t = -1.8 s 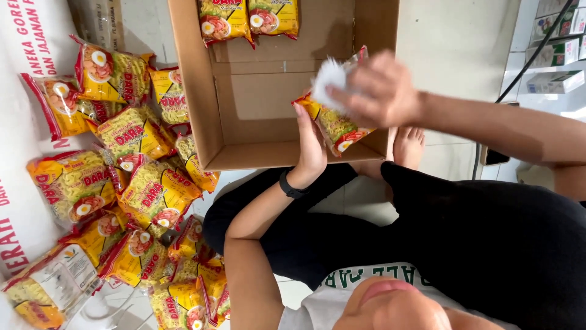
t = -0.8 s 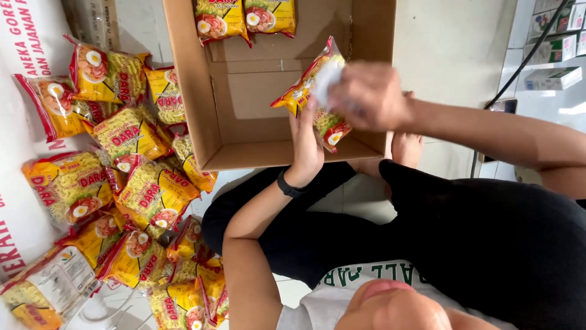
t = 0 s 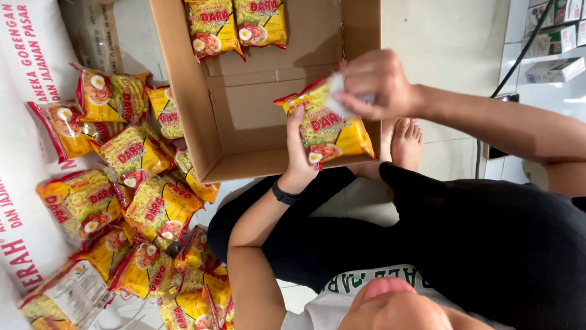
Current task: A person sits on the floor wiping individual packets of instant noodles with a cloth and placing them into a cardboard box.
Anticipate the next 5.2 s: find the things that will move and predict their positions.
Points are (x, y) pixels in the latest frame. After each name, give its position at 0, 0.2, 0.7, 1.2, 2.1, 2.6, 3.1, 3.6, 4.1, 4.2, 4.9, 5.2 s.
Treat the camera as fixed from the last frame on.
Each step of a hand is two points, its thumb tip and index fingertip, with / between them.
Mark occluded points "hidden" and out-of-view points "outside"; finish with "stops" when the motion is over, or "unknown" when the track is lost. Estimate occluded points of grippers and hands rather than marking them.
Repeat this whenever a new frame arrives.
yellow instant noodle packet: (326, 121) (327, 122) (325, 136) (322, 137) (320, 135) (318, 144) (315, 146) (319, 138) (321, 140) (321, 136) (321, 132) (323, 139)
white fluffy cloth: (342, 97) (341, 117) (339, 129) (335, 126) (336, 90) (331, 109) (327, 125) (326, 89) (335, 85) (333, 107) (329, 155) (329, 100)
left hand: (298, 102)/(316, 98) (297, 105)/(318, 98) (286, 113)/(314, 97) (287, 119)/(313, 100) (280, 114)/(305, 99) (284, 114)/(310, 95) (280, 123)/(303, 100) (307, 143)/(293, 116) (292, 115)/(316, 108) (290, 112)/(316, 103) (292, 116)/(315, 98) (288, 115)/(315, 97)
right hand: (337, 102)/(361, 105) (340, 132)/(367, 128) (336, 141)/(366, 140) (326, 144)/(357, 144) (331, 104)/(361, 109) (328, 126)/(362, 125) (319, 150)/(355, 145) (318, 112)/(346, 107) (330, 106)/(359, 105) (330, 128)/(350, 124) (339, 167)/(359, 160) (327, 127)/(355, 125)

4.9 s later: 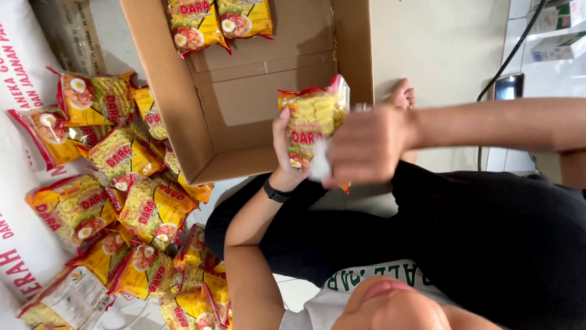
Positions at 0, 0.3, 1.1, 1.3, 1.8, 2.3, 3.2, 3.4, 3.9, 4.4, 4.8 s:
yellow instant noodle packet: (315, 131) (318, 137) (316, 114) (318, 123) (320, 111) (308, 95) (302, 87) (301, 95) (304, 97) (305, 93) (309, 99)
white fluffy cloth: (321, 159) (318, 102) (311, 114) (313, 89) (311, 122) (318, 115) (306, 123) (300, 79) (303, 70) (304, 83) (306, 64)
left hand: (284, 115)/(307, 96) (281, 114)/(308, 94) (290, 117)/(300, 95) (290, 105)/(308, 100) (297, 93)/(309, 84) (290, 91)/(288, 83) (286, 92)/(278, 82) (284, 89)/(278, 77) (283, 88)/(285, 75) (282, 81)/(294, 73) (284, 84)/(295, 70)
right hand: (332, 171)/(354, 162) (317, 130)/(348, 126) (316, 134)/(339, 128) (309, 107)/(327, 106) (314, 127)/(329, 126) (309, 139)/(317, 132) (318, 137)/(315, 132) (326, 101)/(313, 98) (329, 84)/(316, 87) (327, 98)/(313, 97) (326, 88)/(314, 82)

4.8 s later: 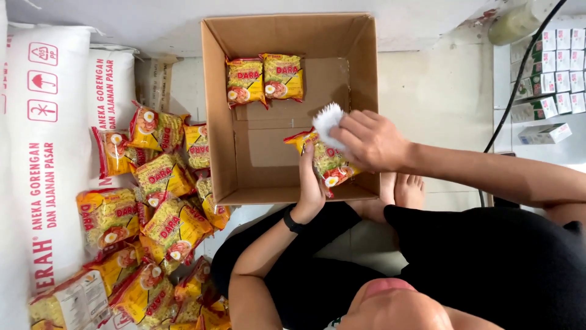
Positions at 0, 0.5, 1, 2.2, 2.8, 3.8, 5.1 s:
yellow instant noodle packet: (328, 154) (329, 152) (326, 149) (331, 157) (331, 158) (328, 161) (348, 163)
white fluffy cloth: (330, 125) (330, 142) (324, 153) (328, 134) (337, 147) (351, 162) (368, 153)
left hand: (309, 140)/(318, 132) (309, 141)/(320, 136) (302, 142)/(320, 135) (294, 146)/(316, 130) (291, 151)/(307, 136) (296, 168)/(291, 146) (334, 154)/(332, 136)
right hand: (343, 143)/(334, 138) (345, 157)/(335, 156) (340, 169)/(327, 158) (344, 152)/(329, 153) (355, 159)/(340, 162) (364, 178)/(355, 169) (373, 168)/(369, 166)

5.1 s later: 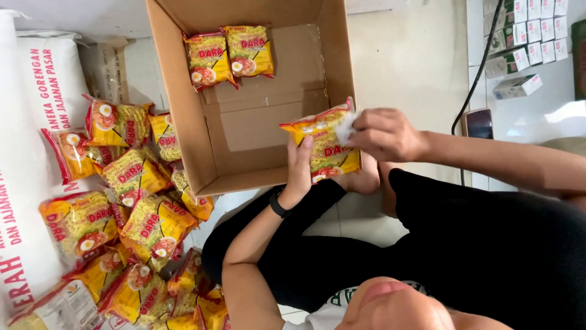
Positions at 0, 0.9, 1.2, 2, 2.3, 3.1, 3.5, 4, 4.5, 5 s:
yellow instant noodle packet: (327, 140) (307, 143) (273, 147) (297, 145) (285, 138) (278, 122) (277, 124) (280, 126) (281, 126) (275, 130)
white fluffy cloth: (346, 128) (321, 120) (307, 122) (300, 114) (303, 130) (299, 137) (303, 130) (303, 127) (308, 132) (308, 138)
left hand: (312, 133)/(308, 113) (271, 123)/(292, 111) (232, 142)/(248, 117) (252, 144)/(268, 123) (251, 133)/(272, 114) (260, 134)/(257, 113) (266, 138)/(248, 117) (268, 142)/(252, 121) (254, 151)/(253, 123) (239, 147)/(249, 121)
right hand: (353, 143)/(349, 142) (332, 138)/(333, 134) (330, 129)/(328, 132) (317, 139)/(312, 138) (320, 158)/(294, 168) (296, 152)/(306, 153) (302, 152)/(304, 149) (306, 159)/(302, 158) (315, 161)/(306, 162) (315, 173)/(312, 171)

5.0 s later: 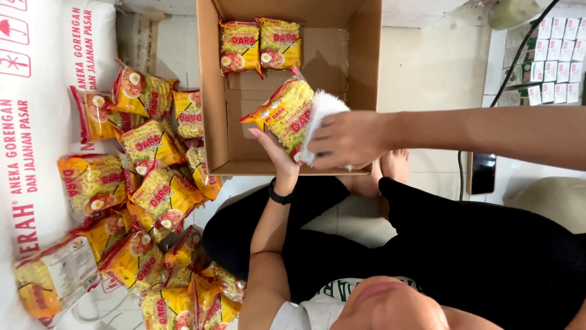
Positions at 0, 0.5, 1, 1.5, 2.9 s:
yellow instant noodle packet: (287, 114) (292, 115) (292, 116) (292, 119) (308, 123)
left hand: (250, 124)/(263, 102) (255, 123)/(275, 100) (258, 122)/(273, 101) (256, 123)/(277, 102) (265, 118)/(299, 107)
right hand: (322, 160)/(319, 158) (318, 156)/(313, 152) (313, 161)/(306, 156) (311, 158)/(306, 154) (342, 160)/(309, 157)

